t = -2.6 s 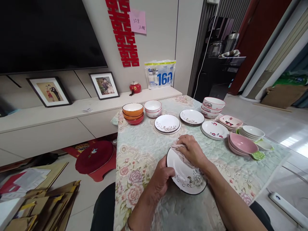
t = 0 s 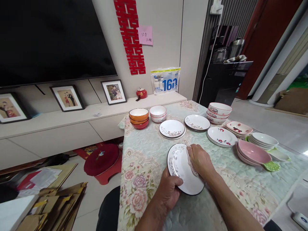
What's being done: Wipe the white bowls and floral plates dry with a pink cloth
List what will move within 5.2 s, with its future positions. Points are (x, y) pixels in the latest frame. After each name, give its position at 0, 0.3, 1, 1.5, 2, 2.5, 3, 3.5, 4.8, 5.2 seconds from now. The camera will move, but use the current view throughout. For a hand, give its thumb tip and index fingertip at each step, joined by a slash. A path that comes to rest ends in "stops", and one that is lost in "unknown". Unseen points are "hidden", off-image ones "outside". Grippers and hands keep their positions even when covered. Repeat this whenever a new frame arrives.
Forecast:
white floral plate with dark rim: (185, 169) (196, 179) (179, 167) (184, 171) (184, 173) (185, 171) (191, 175) (192, 176) (186, 169) (190, 174)
pink cloth: (192, 161) (167, 165) (174, 160) (172, 165) (174, 166) (191, 159) (187, 163) (195, 164) (195, 162) (175, 163)
left hand: (183, 184)/(181, 160) (187, 195)/(189, 169) (177, 179)/(174, 154) (179, 184)/(181, 164) (180, 186)/(182, 166) (181, 177)/(178, 157) (185, 187)/(185, 160) (185, 184)/(185, 160) (184, 182)/(180, 158) (184, 189)/(184, 162)
right hand: (188, 148)/(188, 151) (171, 162)/(164, 154) (179, 166)/(172, 159) (176, 168)/(170, 165) (173, 166)/(170, 162) (189, 152)/(189, 150) (184, 154)/(182, 151) (189, 152)/(189, 149) (191, 149)/(190, 151) (176, 159)/(169, 153)

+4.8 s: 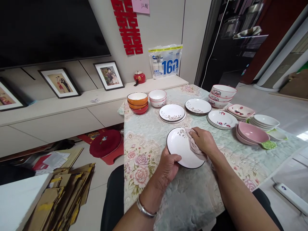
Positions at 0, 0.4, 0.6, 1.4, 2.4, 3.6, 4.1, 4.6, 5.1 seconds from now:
white floral plate with dark rim: (186, 148) (189, 153) (189, 152) (187, 152) (186, 150) (175, 139) (187, 131) (185, 145) (185, 151)
pink cloth: (194, 143) (175, 143) (189, 135) (183, 146) (188, 146) hidden (206, 135) (206, 144) (189, 134)
left hand: (183, 159)/(179, 139) (183, 165)/(184, 142) (183, 163)/(183, 139) (181, 161)/(180, 139) (169, 139)/(181, 137) (157, 136)/(167, 133) (163, 137)/(168, 136) (177, 147)/(175, 136) (180, 147)/(176, 139)
right hand: (191, 131)/(190, 133) (176, 140)/(169, 134) (184, 131)/(186, 123) (179, 138)/(178, 138) (183, 137)/(182, 138) (179, 149)/(174, 151) (192, 133)/(193, 128) (195, 134)/(194, 129) (186, 134)/(187, 131)

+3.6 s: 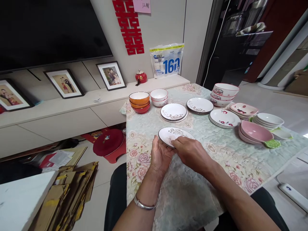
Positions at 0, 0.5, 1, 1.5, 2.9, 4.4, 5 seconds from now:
white floral plate with dark rim: (176, 138) (188, 130) (187, 143) (187, 150) (188, 151) (190, 153) (187, 151)
pink cloth: hidden (208, 134) (207, 143) (191, 133) (185, 131) (173, 142) (175, 139)
left hand: (158, 135)/(168, 132) (164, 136)/(169, 135) (179, 145)/(176, 135) (181, 146)/(178, 138) (183, 153)/(181, 138) (182, 153)/(179, 141) (182, 149)/(180, 140)
right hand: (180, 148)/(175, 150) (194, 132)/(194, 127) (196, 133)/(195, 128) (188, 133)/(189, 130) (187, 132)/(188, 136) (179, 141)/(171, 139) (179, 137)/(176, 137)

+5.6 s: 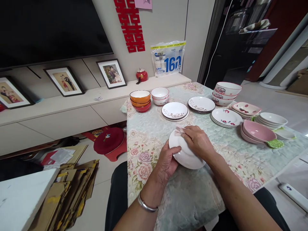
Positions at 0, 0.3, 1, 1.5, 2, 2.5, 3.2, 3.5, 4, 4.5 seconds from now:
pink cloth: (180, 132) (174, 141) (176, 141) (177, 134) (175, 139) (175, 139) (182, 130) (177, 134) stops
left hand: (182, 148)/(178, 135) (183, 148)/(179, 137) (187, 152)/(182, 138) (177, 140)/(177, 136) (186, 148)/(181, 137) (185, 150)/(181, 137) (185, 150)/(181, 136) (185, 150)/(181, 136) stops
right hand: (183, 134)/(180, 132) (179, 140)/(175, 138) (179, 138)/(175, 136) (182, 135)/(178, 132) (179, 137)/(174, 133) (180, 137)/(175, 133) (184, 133)/(183, 135) (181, 136)/(178, 133) stops

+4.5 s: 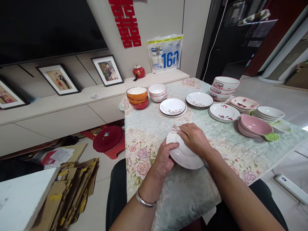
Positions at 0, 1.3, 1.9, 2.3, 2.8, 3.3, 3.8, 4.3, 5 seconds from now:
pink cloth: (176, 130) (174, 134) (176, 129) (178, 127) (186, 127) (175, 130) (180, 132) (182, 131) (178, 133)
right hand: (180, 132)/(178, 131) (179, 132)/(177, 134) (180, 131)/(178, 134) (181, 129)/(180, 132) (186, 128)/(187, 132) (180, 131)/(177, 129) (181, 132)/(182, 134) (184, 132)/(185, 133) (181, 133)/(181, 134)

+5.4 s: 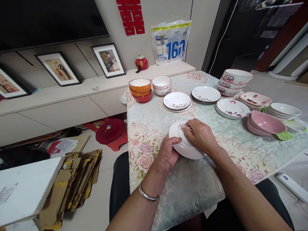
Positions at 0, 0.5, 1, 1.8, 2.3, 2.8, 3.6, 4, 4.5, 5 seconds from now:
pink cloth: (183, 128) (181, 129) (180, 127) (190, 132) (191, 124) stops
left hand: (183, 140)/(181, 126) (183, 140)/(181, 125) (177, 130)/(181, 126) (183, 135)/(181, 126) (186, 139)/(181, 126) (187, 140)/(181, 125) (186, 139)/(182, 127) (185, 140)/(182, 129) stops
right hand: (187, 127)/(187, 129) (184, 129)/(185, 130) (183, 129)/(183, 131) (189, 132)/(188, 133) (191, 125)/(192, 125) (192, 124)/(193, 124) stops

